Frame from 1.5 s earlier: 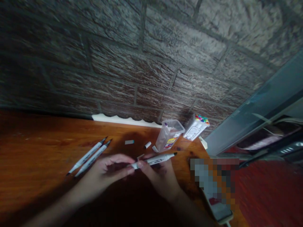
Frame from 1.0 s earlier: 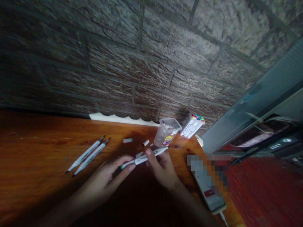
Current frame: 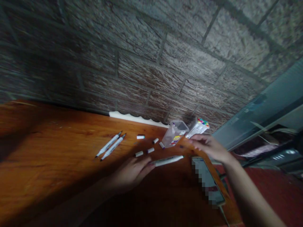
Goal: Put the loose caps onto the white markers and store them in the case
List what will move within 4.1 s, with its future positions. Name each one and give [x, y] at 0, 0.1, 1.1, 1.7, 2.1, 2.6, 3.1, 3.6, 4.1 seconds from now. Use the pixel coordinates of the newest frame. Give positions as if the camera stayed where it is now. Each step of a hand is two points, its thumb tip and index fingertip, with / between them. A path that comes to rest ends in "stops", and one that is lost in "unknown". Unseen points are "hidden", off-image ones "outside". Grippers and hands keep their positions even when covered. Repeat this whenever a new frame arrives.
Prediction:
white marker with green ends: [164, 162] [166, 172] [160, 170] [160, 168] [159, 173] [163, 178] stops
white marker with teal ends: hidden hidden hidden [202, 118] [228, 103] [187, 140] [179, 148] [172, 158] hidden
white cap with green end: hidden hidden hidden hidden [212, 111] [172, 153] [153, 175] [151, 160] [158, 161]
left hand: [153, 166]/[157, 163] [156, 174]/[155, 175] [153, 170]/[153, 171] [153, 170]/[152, 170] [154, 173]/[152, 174] [157, 172]/[158, 152] [159, 163]/[152, 185] [155, 165]/[157, 164] [161, 163]/[159, 167]
right hand: [190, 142]/[189, 144] [204, 122]/[203, 124] unknown

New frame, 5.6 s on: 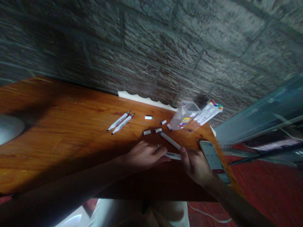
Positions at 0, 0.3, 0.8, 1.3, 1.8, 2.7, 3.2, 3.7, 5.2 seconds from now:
white marker with green ends: [174, 156] [165, 143] [161, 152] [163, 154] [163, 154] [163, 154] [162, 153] [170, 146] [196, 131]
white marker with teal ends: [171, 141] [171, 141] [171, 141] [177, 146] [182, 145] [189, 139] [252, 94] [219, 99] hidden
white cap with teal end: [149, 117] [149, 117] [148, 117] [197, 152] [190, 151] [195, 138] hidden hidden hidden
left hand: [168, 159]/[163, 157] [161, 146]/[159, 142] [161, 155]/[159, 149] [168, 143]/[172, 142] [168, 141]/[172, 141] [179, 144]/[178, 141] [165, 161]/[164, 151] [172, 149]/[171, 147] [174, 132]/[176, 123]
right hand: [180, 149]/[182, 163] [168, 134]/[175, 150] [149, 118]/[148, 118] [200, 158]/[194, 151] [192, 155]/[189, 153] [192, 135]/[197, 149] [274, 89]/[266, 105] [224, 85]/[225, 82] [211, 139]/[209, 133]

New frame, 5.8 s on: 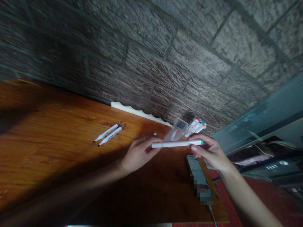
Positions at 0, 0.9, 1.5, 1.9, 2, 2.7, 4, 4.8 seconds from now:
white marker with green ends: [177, 144] [203, 119] [172, 133] [164, 136] [163, 140] [200, 115] [179, 128] [179, 128]
white dual-tip marker: [107, 132] [107, 132] [107, 132] [107, 132] [107, 132] [107, 132] [141, 146] [155, 147]
white cap with purple end: [148, 144] [148, 144] [148, 144] [148, 144] [148, 144] [148, 144] [152, 146] [158, 139]
left hand: [160, 147]/[162, 144] [154, 137]/[157, 130] [156, 138]/[157, 133] [157, 132]/[153, 128] [157, 133]/[153, 129] [148, 145]/[145, 145] [143, 145]/[148, 140] [154, 152]/[158, 150]
right hand: [190, 149]/[188, 141] [212, 121]/[210, 117] [184, 130]/[182, 128] [171, 143]/[171, 143] [164, 147]/[164, 146] [183, 117]/[182, 121] [153, 146]/[150, 146] [163, 139]/[158, 139]

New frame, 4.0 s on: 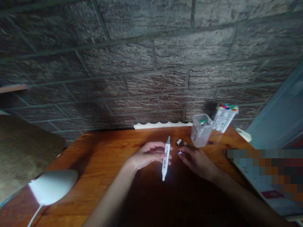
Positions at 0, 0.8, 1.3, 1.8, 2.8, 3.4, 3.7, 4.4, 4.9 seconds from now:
white dual-tip marker: [166, 159] [183, 152] [181, 151] [203, 133] [200, 139] [202, 137] [200, 137] [183, 149] [183, 156]
white cap with purple end: [180, 153] [182, 145] [172, 142] [176, 153] [176, 152] [179, 157] [177, 153] [181, 166] [177, 165]
left hand: [167, 158]/[171, 150] [182, 160]/[186, 157] [176, 148]/[180, 147] [182, 155]/[179, 152] [181, 155]/[181, 151] [184, 160]/[185, 155] [183, 157]/[183, 151] [184, 168]/[184, 165] [179, 167]/[180, 165]
right hand: [181, 153]/[178, 154] [186, 144]/[182, 145] [180, 155]/[183, 150] [195, 144]/[191, 154] [191, 147]/[189, 143] [193, 142]/[191, 139] [191, 145]/[189, 145] [187, 159]/[187, 157] [189, 147]/[187, 145]

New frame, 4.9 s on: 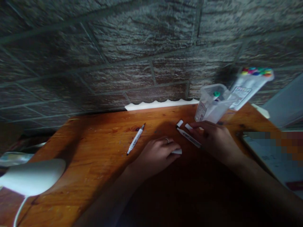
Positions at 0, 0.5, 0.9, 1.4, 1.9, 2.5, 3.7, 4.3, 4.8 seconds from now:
white dual-tip marker: [136, 139] [136, 139] [136, 139] [141, 145] [191, 147] [229, 135] [237, 134] [222, 129] [210, 132]
white cap with purple end: [177, 151] [171, 143] [165, 140] [145, 128] [168, 130] [174, 139] [176, 139] [157, 132] [158, 133]
left hand: [178, 154]/[180, 152] [175, 148]/[177, 144] [170, 143]/[173, 141] [151, 129]/[149, 130] [175, 136]/[171, 132] [177, 145]/[181, 144] [177, 144]/[184, 139] [160, 135]/[160, 135] [159, 135]/[160, 133]
right hand: [191, 131]/[189, 128] [190, 132]/[188, 129] [182, 143]/[182, 139] [182, 143]/[182, 143] [190, 142]/[185, 135] [195, 136]/[195, 130] [198, 131]/[198, 126] [193, 129]/[194, 126] [192, 128]/[191, 124]

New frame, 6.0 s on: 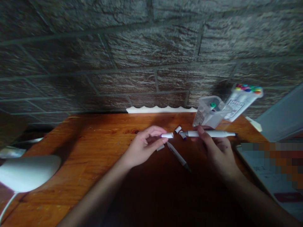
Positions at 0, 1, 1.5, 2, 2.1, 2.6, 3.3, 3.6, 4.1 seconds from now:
white dual-tip marker: [208, 134] [224, 134] [203, 132] [190, 157] stops
white marker with purple ends: hidden hidden hidden hidden hidden hidden [293, 65] [179, 147] [172, 182]
white cap with purple end: [167, 136] [175, 144] [165, 132] [151, 132] [152, 132] stops
left hand: [168, 140]/[167, 135] [172, 146]/[177, 143] [165, 137]/[166, 131] [152, 132]/[153, 132] [152, 133]/[154, 132] [152, 133]/[154, 131] [162, 134]/[160, 120] [184, 152]/[192, 156] [189, 166]/[182, 188]
right hand: [198, 131]/[193, 133] [199, 133]/[198, 127] [190, 135]/[191, 144] [189, 151]/[187, 145] [204, 138]/[199, 136] [250, 89]/[249, 85] unknown

